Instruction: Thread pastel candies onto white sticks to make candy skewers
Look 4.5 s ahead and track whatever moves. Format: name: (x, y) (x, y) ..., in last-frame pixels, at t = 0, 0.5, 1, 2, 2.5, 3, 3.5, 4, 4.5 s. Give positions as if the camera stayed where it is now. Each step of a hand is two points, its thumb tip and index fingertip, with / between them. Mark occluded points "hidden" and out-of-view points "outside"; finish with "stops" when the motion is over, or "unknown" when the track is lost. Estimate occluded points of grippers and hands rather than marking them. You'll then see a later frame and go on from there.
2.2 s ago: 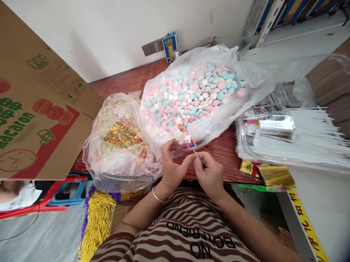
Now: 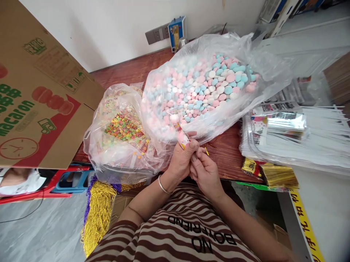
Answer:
candy skewer in printed wrapper: (183, 139) (191, 136) (191, 135) (192, 134) (185, 141) (191, 143) (194, 140) (196, 139) (187, 144)
left hand: (193, 141)/(194, 134) (189, 149)/(191, 145) (189, 148)/(192, 148) (188, 148)/(189, 147) (187, 136)/(185, 127) (200, 149)/(194, 130) (203, 139)/(201, 135) (208, 146)/(208, 143) (166, 111)/(178, 115)
right hand: (192, 156)/(191, 162) (196, 155)/(194, 159) (198, 157)/(195, 160) (196, 160)/(193, 162) (195, 162)/(193, 157) (204, 163)/(199, 155) (208, 165)/(206, 162) (205, 167)/(200, 161) (204, 169)/(200, 163)

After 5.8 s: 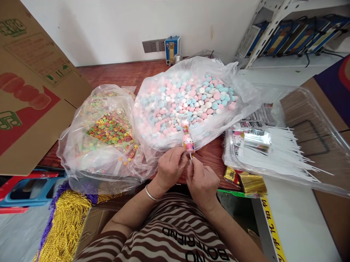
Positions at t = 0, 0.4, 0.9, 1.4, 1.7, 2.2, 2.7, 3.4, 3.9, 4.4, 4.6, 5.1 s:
candy skewer in printed wrapper: (188, 140) (187, 141) (187, 142) (181, 144) (173, 150) (176, 147) (177, 148) (180, 144) (179, 143) (187, 143) (196, 153) (199, 154)
left hand: (183, 153)/(187, 151) (185, 156)/(188, 156) (186, 156)/(183, 154) (193, 161)/(194, 148) (181, 143)/(184, 136) (188, 146)/(189, 144) (190, 148)/(192, 146) (192, 157)/(196, 157) (189, 155)/(195, 153) (192, 159)/(193, 158) (196, 170)/(197, 168) (200, 166)/(199, 174)
right hand: (190, 161)/(190, 159) (191, 163)/(189, 160) (194, 165)/(192, 162) (189, 168)/(188, 164) (185, 175)/(181, 171) (185, 171)/(182, 170) (187, 173)/(184, 171) (192, 169)/(189, 167) (191, 174)/(189, 172) (199, 164)/(196, 155) (191, 160)/(183, 155) (196, 159)/(187, 155)

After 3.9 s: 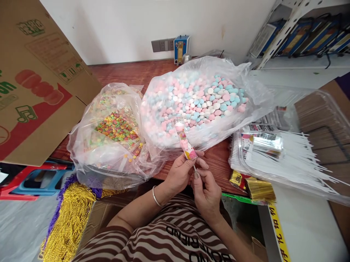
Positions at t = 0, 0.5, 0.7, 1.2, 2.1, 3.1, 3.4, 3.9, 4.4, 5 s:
candy skewer in printed wrapper: (185, 143) (194, 143) (202, 154) (206, 156) (200, 153) (178, 156) (175, 154) (173, 154) (173, 157) (175, 153)
left hand: (196, 156)/(201, 154) (198, 160)/(198, 159) (202, 171)/(202, 170) (206, 168)/(204, 176) (198, 162)/(199, 172) (176, 144)/(182, 141) (181, 146)/(185, 144) (159, 134)/(172, 137) (172, 136)/(176, 139) (182, 142)/(184, 142)
right hand: (196, 175)/(193, 173) (205, 166)/(202, 156) (197, 161)/(189, 155) (202, 160)/(193, 155) (202, 159)/(191, 155) (191, 174)/(189, 177) (188, 174)/(185, 175) (188, 177)/(186, 174) (185, 176)/(183, 172) (184, 175)/(184, 174)

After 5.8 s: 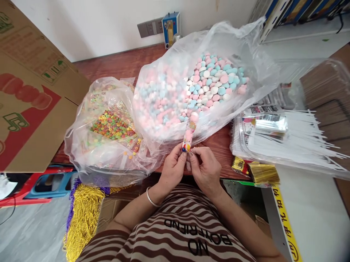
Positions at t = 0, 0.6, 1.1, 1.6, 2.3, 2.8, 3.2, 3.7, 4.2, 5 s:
candy skewer in printed wrapper: (189, 134) (194, 135) (192, 137) (195, 141) (190, 136) (184, 139) (182, 135) (187, 134) (194, 138) (195, 135)
left hand: (190, 152)/(191, 145) (191, 151)/(190, 150) (186, 149)/(184, 150) (191, 151)/(188, 142) (193, 148)/(194, 146) (191, 148)/(191, 148) (192, 150)/(191, 146) (191, 149)/(192, 143) (189, 150)/(187, 150) (187, 147)/(186, 148)
right hand: (192, 153)/(189, 153) (195, 153)/(192, 154) (190, 157)/(188, 157) (193, 150)/(189, 147) (195, 156)/(195, 155) (194, 159)/(188, 151) (190, 160)/(187, 148) (197, 155)/(195, 153) (193, 153)/(192, 157) (186, 150)/(180, 147)

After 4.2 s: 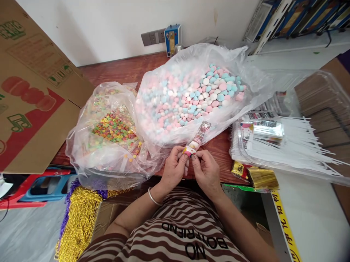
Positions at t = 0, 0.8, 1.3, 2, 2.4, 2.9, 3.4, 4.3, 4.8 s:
candy skewer in printed wrapper: (195, 142) (196, 140) (196, 139) (200, 145) (200, 146) (200, 145) (190, 137) (175, 144) (173, 147)
left hand: (190, 153)/(188, 153) (188, 151)/(187, 152) (189, 151)/(190, 155) (192, 159)/(194, 166) (192, 159)/(191, 168) (190, 157)/(190, 165) (187, 152)/(189, 158) (181, 135)/(183, 138) (159, 128)/(168, 128)
right hand: (193, 156)/(193, 161) (187, 154)/(181, 151) (188, 154)/(182, 148) (199, 145)/(190, 147) (199, 142)/(192, 140) (201, 137)/(195, 134) (186, 155)/(180, 151) (188, 167)/(185, 162) (193, 170)/(188, 165)

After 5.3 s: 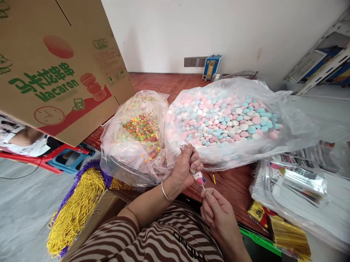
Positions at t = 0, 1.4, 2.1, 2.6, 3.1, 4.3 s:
candy skewer in printed wrapper: (193, 166) (205, 155) (206, 154) (208, 154) (212, 155) (204, 161)
left hand: (194, 144)/(193, 154) (203, 153)/(208, 156) (202, 165)/(205, 162) (206, 165)/(207, 165) (210, 172)/(212, 172) (212, 153)/(213, 156)
right hand: (205, 191)/(201, 198) (211, 179)/(206, 180) (208, 178)/(205, 179) (208, 181)/(211, 167) (208, 185)/(209, 166) (212, 179)/(210, 184)

